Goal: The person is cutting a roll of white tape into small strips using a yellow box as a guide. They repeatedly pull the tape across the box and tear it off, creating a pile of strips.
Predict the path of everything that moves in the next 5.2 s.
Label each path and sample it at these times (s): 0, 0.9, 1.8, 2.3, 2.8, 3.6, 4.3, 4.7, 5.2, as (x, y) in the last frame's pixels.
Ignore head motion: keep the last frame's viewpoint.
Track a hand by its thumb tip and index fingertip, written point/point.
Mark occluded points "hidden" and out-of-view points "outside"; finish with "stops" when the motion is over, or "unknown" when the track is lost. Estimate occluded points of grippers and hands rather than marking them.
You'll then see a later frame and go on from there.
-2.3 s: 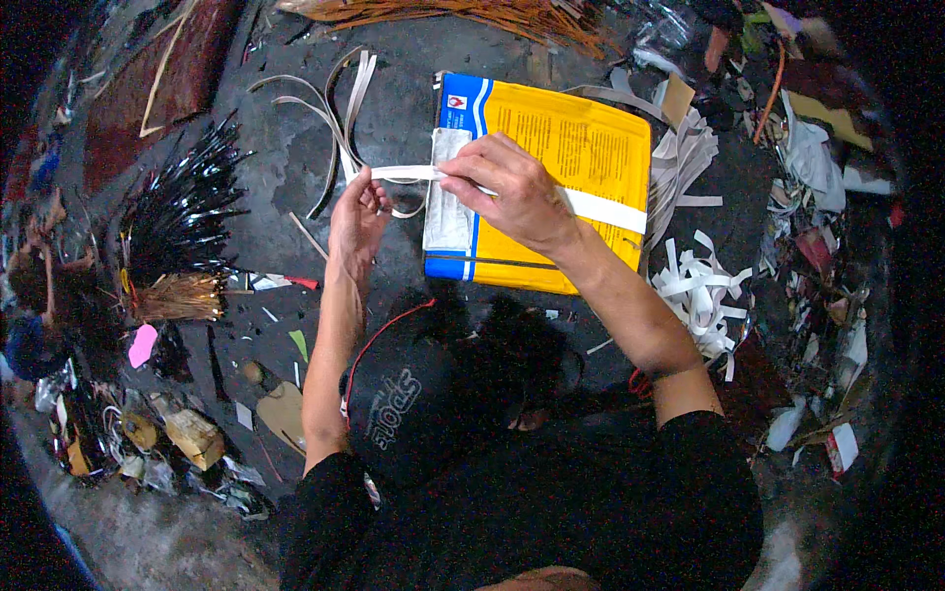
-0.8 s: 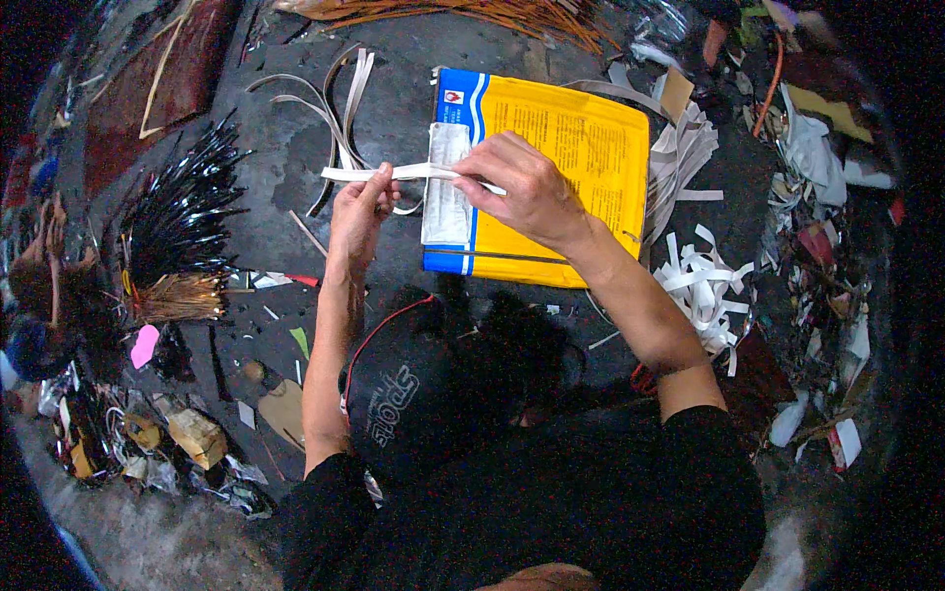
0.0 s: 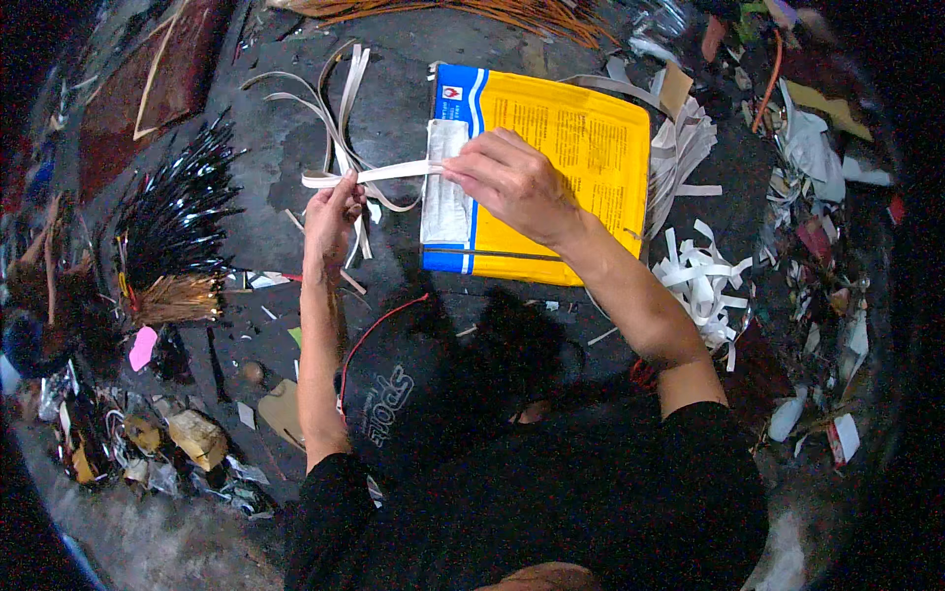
white strip: hidden hidden hidden (673, 275) (700, 195) (623, 196) (607, 208) (610, 205) (612, 216)
left hand: (349, 174)/(358, 184) (340, 180)/(337, 159) (301, 175)/(313, 158) (350, 185)/(353, 173) (395, 177)/(386, 159) (473, 209)/(453, 212) (437, 171)/(433, 162) (319, 222)/(321, 209) (258, 371)/(264, 362)
right hand: (462, 180)/(459, 170) (688, 226)/(690, 225) (719, 263)/(723, 269) (699, 267)/(701, 277) (706, 201)/(693, 197) (703, 203)/(696, 198) (465, 176)/(463, 156) (471, 155)/(462, 142) (470, 145)/(469, 127)

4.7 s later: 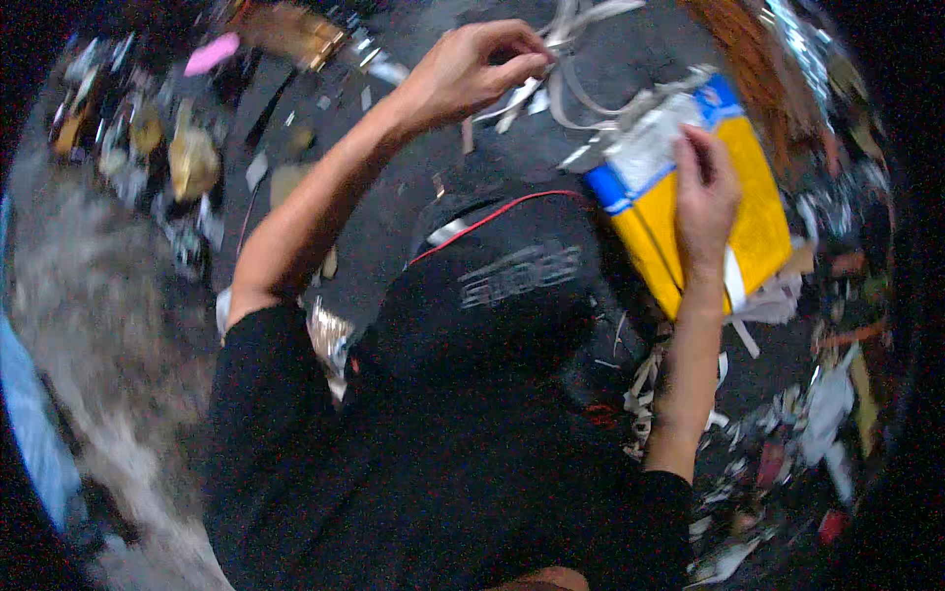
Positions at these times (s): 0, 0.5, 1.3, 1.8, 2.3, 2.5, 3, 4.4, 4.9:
white strip: (732, 273) (727, 282) (731, 283) (730, 280) (732, 272) (731, 264) (724, 267) (715, 251) (712, 251)
left hand: (544, 65)/(545, 60) (354, 125)/(361, 125) (304, 219)/(311, 215) (368, 355)/(363, 353) (368, 334)/(363, 332) (369, 290)/(365, 285) (640, 116)/(633, 110) (635, 112)/(626, 117) (619, 99)/(616, 107)
right hand: (679, 144)/(680, 130) (685, 138)/(690, 127) (685, 138)/(689, 125) (680, 140)/(681, 127) (671, 145)/(675, 134) (666, 143)/(670, 131) (664, 142)/(666, 133) (649, 139)/(658, 130) (649, 142)/(658, 129)

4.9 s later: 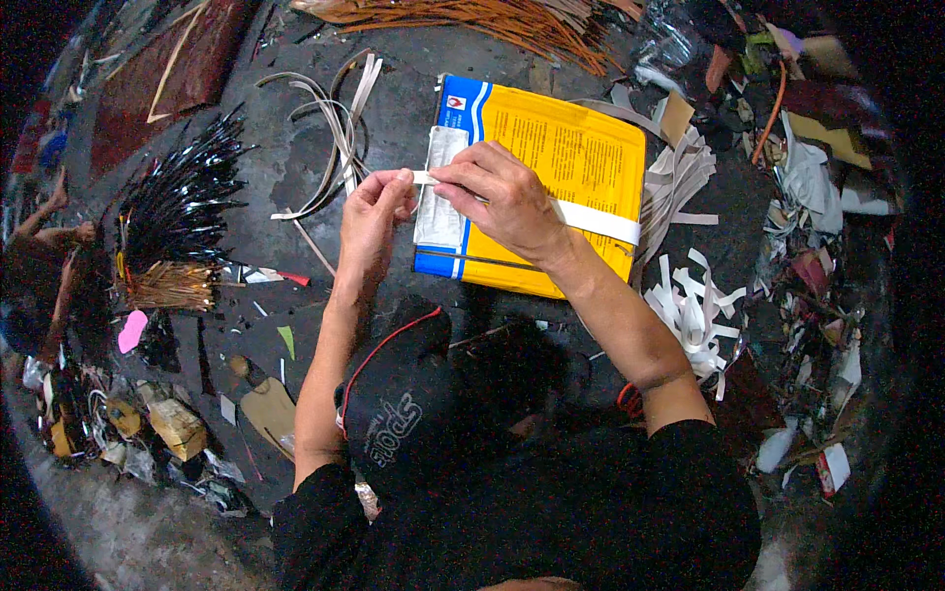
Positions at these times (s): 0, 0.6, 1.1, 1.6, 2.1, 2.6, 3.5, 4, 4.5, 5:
white strip: (576, 216) (562, 208) (484, 196) (432, 182) (393, 178) (356, 190) (329, 192) (320, 192) (335, 181) (337, 180)
left hand: (405, 174)/(410, 180) (386, 178)/(402, 181) (389, 181)/(393, 191) (375, 167)/(405, 176) (375, 169)/(390, 177) (386, 183)/(392, 193) (359, 185)/(364, 193) (323, 184)/(334, 192) (428, 170)/(423, 175) (354, 163)/(371, 159)
right hand: (446, 190)/(441, 174) (443, 191)/(440, 176) (445, 193)/(440, 178) (447, 195)/(441, 176) (444, 194)/(442, 179) (448, 195)/(448, 183) (445, 190)/(446, 182) (441, 195)/(443, 185) (455, 194)/(458, 176) (442, 223)/(444, 176)

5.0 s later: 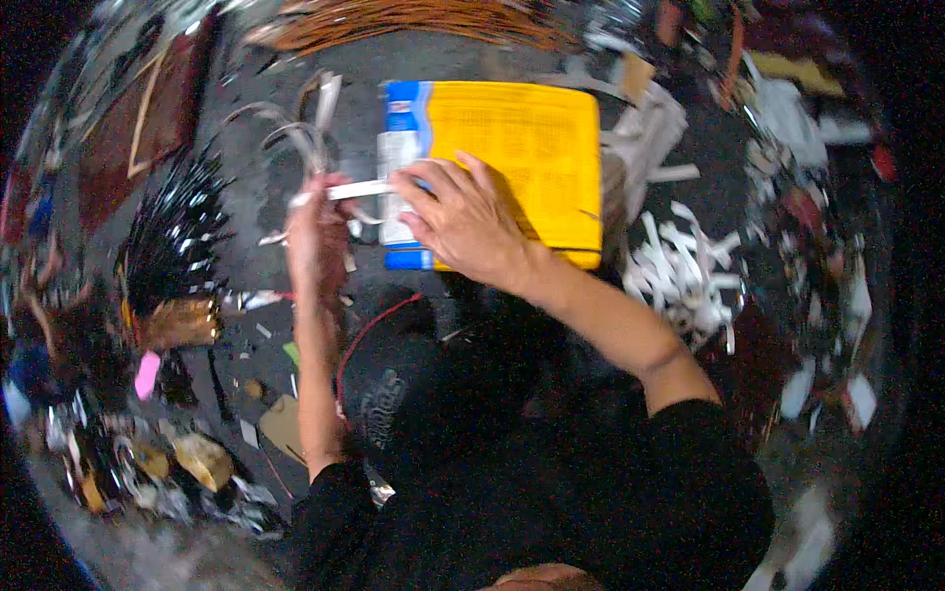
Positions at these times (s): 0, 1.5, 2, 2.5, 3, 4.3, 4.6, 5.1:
white strip: hidden (603, 197) (500, 195) (542, 197) (533, 196) (532, 200) (529, 198) (446, 197)
left hand: (321, 178)/(337, 172) (526, 175)/(519, 174) (368, 187)/(375, 190) (379, 188)/(379, 191) (379, 179)/(381, 192) (360, 187)/(368, 197) (340, 198)/(349, 200) (368, 191)/(378, 199)
right hand: (408, 216)/(402, 173) (630, 199)/(624, 192) (591, 177)/(597, 155) (409, 184)/(402, 174) (409, 200)/(400, 186) stops

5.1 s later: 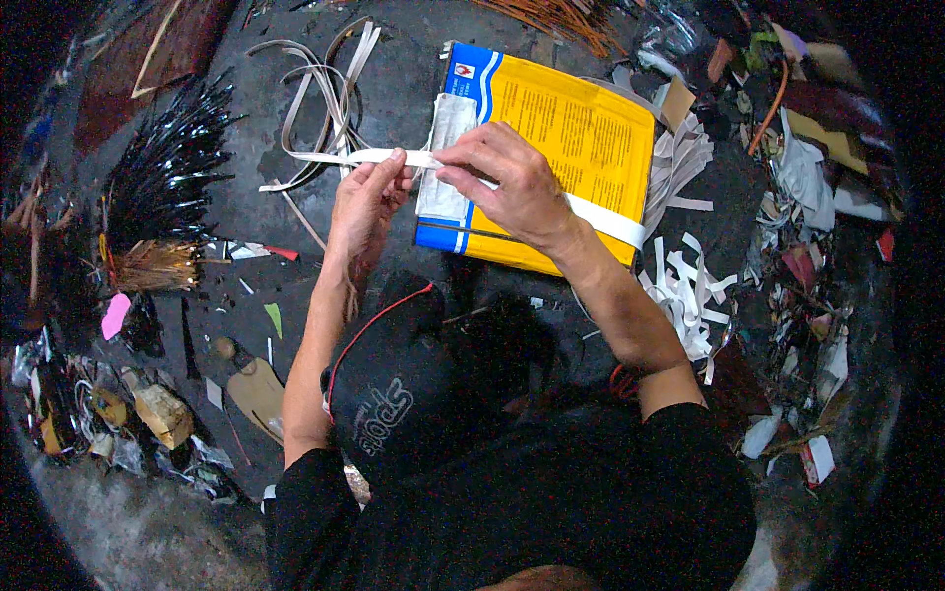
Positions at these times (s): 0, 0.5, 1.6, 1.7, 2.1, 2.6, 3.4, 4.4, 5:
white strip: (487, 182) (415, 163) (352, 161) (346, 159) (335, 159) (322, 165) hidden hidden hidden
white strip: hidden hidden hidden hidden hidden hidden hidden (719, 287) (608, 240)
left hand: (399, 156)/(406, 167) (342, 162)/(356, 165) (395, 159)/(400, 173) (387, 157)/(393, 170) (377, 160)/(381, 171) (355, 161)/(359, 172) (293, 157)/(294, 134) (600, 243)/(604, 183) (448, 205)/(429, 208)
right hand: (447, 176)/(445, 160) (446, 179)/(443, 162) (450, 180)/(454, 166) (450, 182)/(454, 168) (456, 179)/(457, 167) (457, 178)/(453, 165) (725, 234)/(724, 226) (721, 292)/(743, 283) (695, 264)/(694, 266)

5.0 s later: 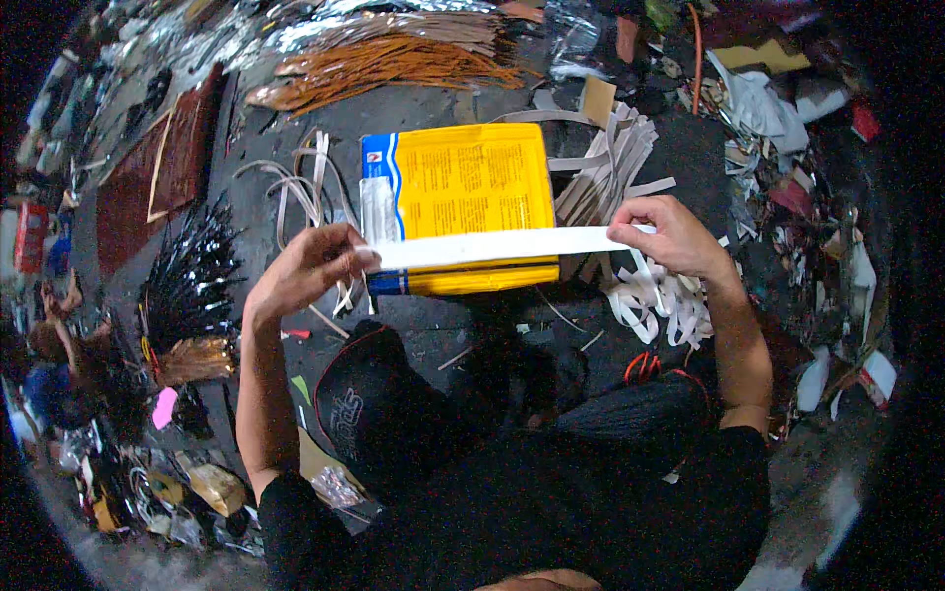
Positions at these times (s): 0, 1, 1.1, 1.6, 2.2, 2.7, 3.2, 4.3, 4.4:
white strip: (509, 244) (504, 234) (504, 234) (495, 232) (495, 232) (492, 229) (433, 234) (373, 231) (364, 234)
left hand: (374, 258)/(367, 264) (360, 228)/(366, 235) (359, 227)/(365, 234) (363, 230)/(366, 235) (359, 227)/(367, 232) (343, 234)/(351, 240) (357, 230)/(365, 236) (356, 232)/(363, 236) (351, 237)/(357, 241)
right hand: (612, 234)/(618, 237) (396, 239)/(383, 232) (394, 241)/(383, 233) (381, 238)/(377, 224) (385, 239)/(378, 226) (383, 238)/(375, 226) (378, 239)/(375, 225) (383, 241)/(379, 228) (387, 242)/(380, 230)

